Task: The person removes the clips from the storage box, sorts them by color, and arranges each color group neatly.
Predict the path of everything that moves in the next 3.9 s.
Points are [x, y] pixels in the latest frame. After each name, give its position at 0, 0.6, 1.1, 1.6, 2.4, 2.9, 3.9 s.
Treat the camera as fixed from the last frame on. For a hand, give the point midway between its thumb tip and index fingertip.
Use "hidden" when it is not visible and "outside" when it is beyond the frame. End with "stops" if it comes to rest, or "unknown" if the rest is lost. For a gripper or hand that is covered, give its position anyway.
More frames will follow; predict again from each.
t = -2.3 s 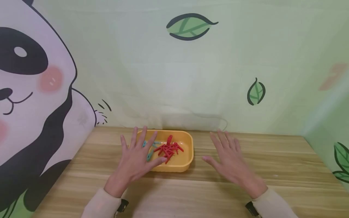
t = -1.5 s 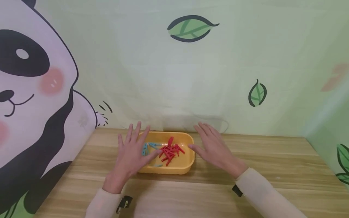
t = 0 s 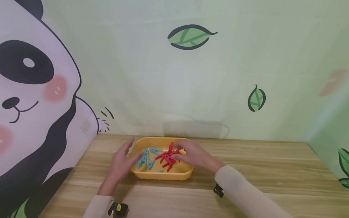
red plastic clothespin: [170, 158] [170, 157] [171, 157] [177, 153] [201, 146] [210, 149] [218, 157]
right hand: [170, 149] [166, 156] [166, 157] [173, 152] [195, 145] [203, 148] [212, 155]

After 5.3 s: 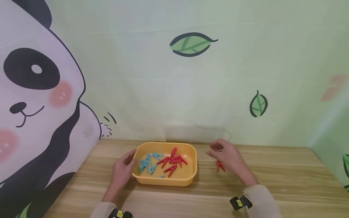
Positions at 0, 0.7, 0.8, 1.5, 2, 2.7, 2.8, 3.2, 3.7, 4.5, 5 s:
red plastic clothespin: [174, 153] [174, 153] [174, 153] [174, 153] [175, 156] [177, 153] [178, 152] [191, 147] [214, 146] [229, 150] [234, 156]
right hand: [204, 146] [183, 147] [182, 148] [175, 155] [174, 157] [176, 153] [179, 151] [191, 146] [212, 145] [225, 148] [230, 155]

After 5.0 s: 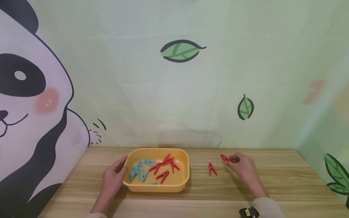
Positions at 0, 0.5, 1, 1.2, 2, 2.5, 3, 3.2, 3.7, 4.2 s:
red plastic clothespin: [225, 159] [225, 164] [226, 166] stops
right hand: [222, 157] [221, 162] [220, 165] [219, 165] [214, 156] [200, 149] [181, 155] [177, 156] [167, 164] [162, 169]

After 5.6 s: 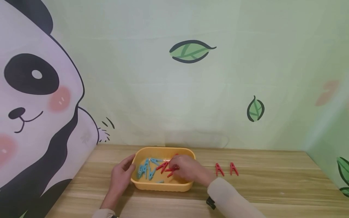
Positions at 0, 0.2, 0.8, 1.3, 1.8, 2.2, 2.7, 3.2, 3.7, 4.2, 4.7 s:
red plastic clothespin: [172, 172] [176, 169] [189, 164] [205, 161] [224, 161] [236, 163] [245, 166] [245, 168] [244, 169] [246, 170] [247, 170]
right hand: [169, 167] [172, 165] [186, 161] [201, 159] [217, 159] [228, 160] [236, 163] stops

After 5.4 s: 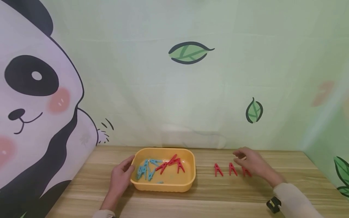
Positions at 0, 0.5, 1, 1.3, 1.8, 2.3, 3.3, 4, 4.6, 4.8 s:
red plastic clothespin: [181, 167] [181, 167] [181, 167] [181, 167] [181, 167] [178, 168] [175, 167] [173, 167] [181, 163] [188, 160]
right hand: [227, 153] [206, 152] [186, 158] [182, 157] [175, 158] [172, 162] [170, 169] [171, 166] [179, 161] [185, 159]

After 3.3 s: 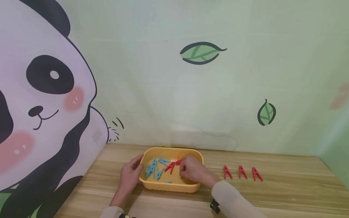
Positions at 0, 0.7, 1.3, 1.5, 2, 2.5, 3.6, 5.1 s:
red plastic clothespin: [183, 168] [181, 167] [189, 164] [197, 161] [218, 166] [230, 176] [231, 186] hidden
right hand: [178, 169] [179, 167] [187, 162] [194, 159] [212, 164] [222, 175] [222, 182] [188, 162]

